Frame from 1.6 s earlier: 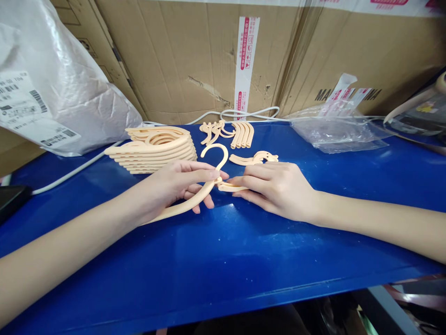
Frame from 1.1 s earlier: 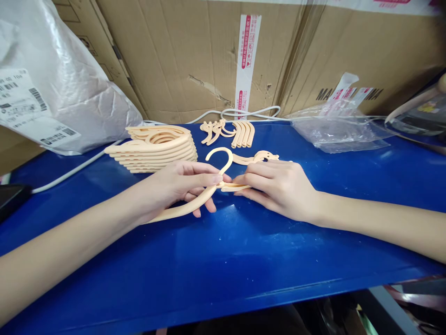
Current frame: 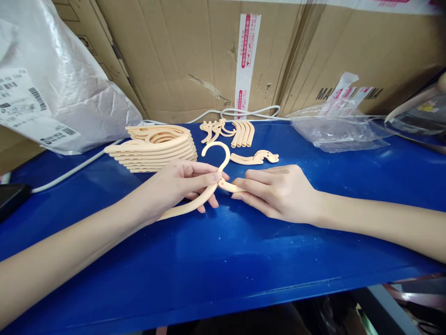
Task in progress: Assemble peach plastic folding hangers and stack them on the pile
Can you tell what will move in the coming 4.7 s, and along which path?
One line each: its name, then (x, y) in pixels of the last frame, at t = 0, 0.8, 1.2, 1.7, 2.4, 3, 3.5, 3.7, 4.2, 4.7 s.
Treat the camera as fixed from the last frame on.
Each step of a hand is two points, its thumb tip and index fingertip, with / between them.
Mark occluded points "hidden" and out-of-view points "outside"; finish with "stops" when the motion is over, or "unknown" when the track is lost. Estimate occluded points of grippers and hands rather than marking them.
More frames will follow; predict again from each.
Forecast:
peach plastic folding hanger: (218, 182) (219, 183) (223, 185) (225, 185) (228, 183) (230, 179) (248, 179) (249, 178) (264, 169) (261, 172)
small peach hanger clip: (247, 159) (247, 159) (247, 159) (247, 159) (247, 159) (247, 159) (247, 159) (247, 159) (247, 159) (241, 168)
small peach hanger clip: (266, 155) (266, 155) (266, 155) (266, 155) (266, 155) (266, 155) hidden hidden hidden (250, 163)
left hand: (226, 178)/(231, 182) (228, 180)/(225, 200) (233, 187)/(227, 203) (235, 187)/(221, 205) (235, 186)/(220, 204) (237, 188)/(221, 206) (235, 214)/(232, 208) (234, 211)/(239, 202) (232, 201)/(231, 200) (230, 198)/(240, 184)
right hand: (237, 195)/(238, 188) (237, 194)/(242, 190) (235, 192)/(241, 186) (237, 187)/(236, 180) (236, 188)/(233, 177) (239, 184)/(227, 180) (239, 176)/(245, 178) (256, 169)/(245, 169) (261, 156)/(260, 150) (254, 159)/(256, 154)

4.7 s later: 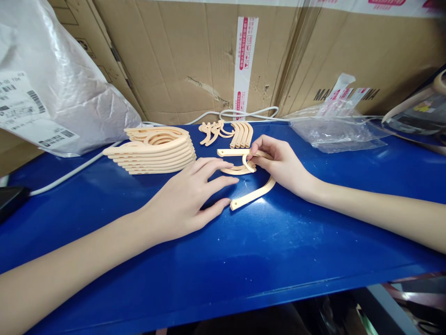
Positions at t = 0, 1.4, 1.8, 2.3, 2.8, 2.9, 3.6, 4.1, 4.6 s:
peach plastic folding hanger: (259, 173) (255, 174) (259, 175) (258, 175) (252, 178) (254, 176) (252, 174) (261, 167) (262, 162)
small peach hanger clip: (239, 169) (233, 188) (235, 186) (233, 185) (229, 181) (227, 179) (217, 180) (216, 164) (222, 174)
small peach hanger clip: (247, 165) (247, 183) (249, 183) (245, 182) (239, 179) (235, 176) (224, 176) stops
left hand: (228, 199)/(239, 185) (230, 199)/(235, 183) (226, 196)/(245, 187) (222, 195)/(230, 188) (216, 189)/(219, 185) (215, 187)/(217, 185) (205, 185)/(210, 182) (192, 172)/(215, 154) (227, 189)/(215, 179)
right hand: (252, 161)/(254, 156) (245, 159)/(247, 158) (252, 162)/(246, 161) (257, 160)/(244, 164) (242, 181)/(241, 179) (235, 199)/(247, 193) (234, 209)/(244, 199) (235, 203)/(241, 193) (241, 193)/(236, 188)

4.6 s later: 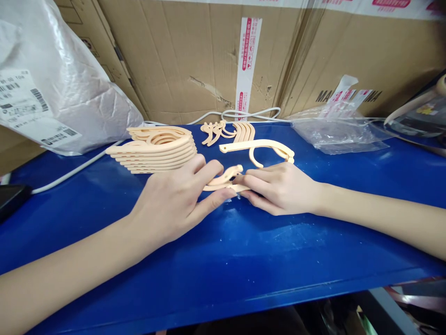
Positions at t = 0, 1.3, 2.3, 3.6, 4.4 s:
small peach hanger clip: (226, 174) (223, 186) stops
left hand: (232, 190)/(219, 179) (231, 195)/(215, 197) (233, 201)/(217, 191) (232, 197)/(210, 195) (234, 197)/(209, 200)
right hand: (245, 193)/(240, 189) (242, 194)/(234, 180) (243, 196)/(233, 186) (241, 197)/(236, 189) (241, 196)/(236, 185)

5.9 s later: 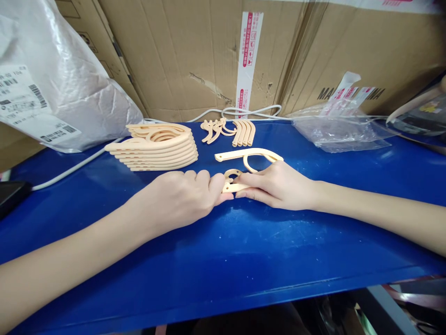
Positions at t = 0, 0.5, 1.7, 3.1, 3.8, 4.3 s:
peach plastic folding hanger: (260, 165) (259, 165) (259, 166) (256, 165) (256, 175) (249, 188)
small peach hanger clip: (224, 187) (221, 190) (224, 184) (225, 183) (218, 183) (213, 214)
left hand: (230, 194)/(201, 192) (229, 190)/(201, 194) (229, 194)/(204, 199) (231, 194)/(216, 206) (233, 206)/(215, 209) (230, 200)/(225, 193)
right hand: (240, 194)/(233, 188) (241, 195)/(238, 190) (241, 198)/(242, 191) (243, 196)/(242, 185) (249, 154)/(243, 166) (247, 160)/(237, 160)

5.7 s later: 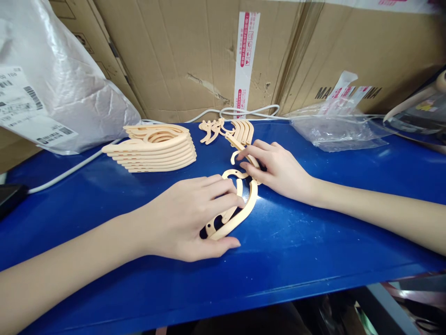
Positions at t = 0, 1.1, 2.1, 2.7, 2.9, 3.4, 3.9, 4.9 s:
peach plastic folding hanger: (246, 189) (241, 182) (247, 194) (245, 206) (245, 207) (238, 202) (228, 208) (204, 192)
small peach hanger clip: (224, 215) hidden (221, 178) (236, 184) (235, 185) (230, 180) (219, 181) (220, 172)
small peach hanger clip: (232, 173) (232, 169) hidden (268, 147) (271, 146) (250, 162) (250, 179) (250, 158)
left hand: (237, 235)/(242, 211) (221, 198)/(241, 194) (228, 203)/(238, 200) (225, 209)/(233, 215) (225, 206)/(236, 211) (215, 197)/(230, 203) (221, 184)/(216, 181) (206, 174)/(216, 175)
right hand: (244, 164)/(238, 162) (242, 176)/(233, 176) (238, 177)/(238, 173) (267, 122)/(268, 140) (264, 122)/(268, 137) (241, 169)/(257, 171) (240, 191)/(258, 187) (246, 164)/(244, 174)

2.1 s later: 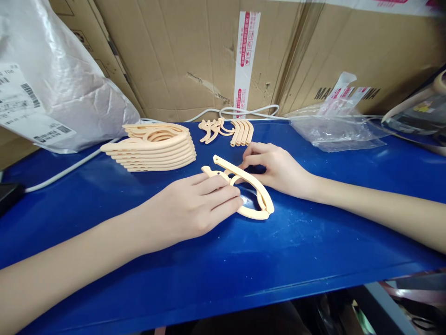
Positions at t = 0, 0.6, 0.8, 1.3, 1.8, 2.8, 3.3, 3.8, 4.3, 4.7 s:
peach plastic folding hanger: (247, 194) (246, 205) (246, 206) (239, 201) (228, 207) (205, 191) (208, 191) (214, 178) stops
small peach hanger clip: (222, 177) (236, 183) (235, 184) (231, 179) (219, 180) (220, 171) hidden hidden hidden hidden
small peach hanger clip: hidden (268, 147) (271, 145) (250, 162) (250, 178) (250, 157) (242, 160) (242, 164) hidden hidden
left hand: (228, 202)/(238, 199) (226, 208)/(233, 214) (226, 205)/(236, 210) (215, 196)/(231, 202) (221, 183)/(217, 180) (207, 173)/(217, 175) (232, 204)/(227, 192) (227, 180)/(218, 187) (226, 181)/(225, 183) (227, 183)/(232, 180)
right hand: (238, 176)/(238, 173) (267, 122)/(268, 140) (265, 122)/(268, 137) (241, 169)/(257, 171) (240, 191)/(259, 187) (246, 163)/(244, 174) stops

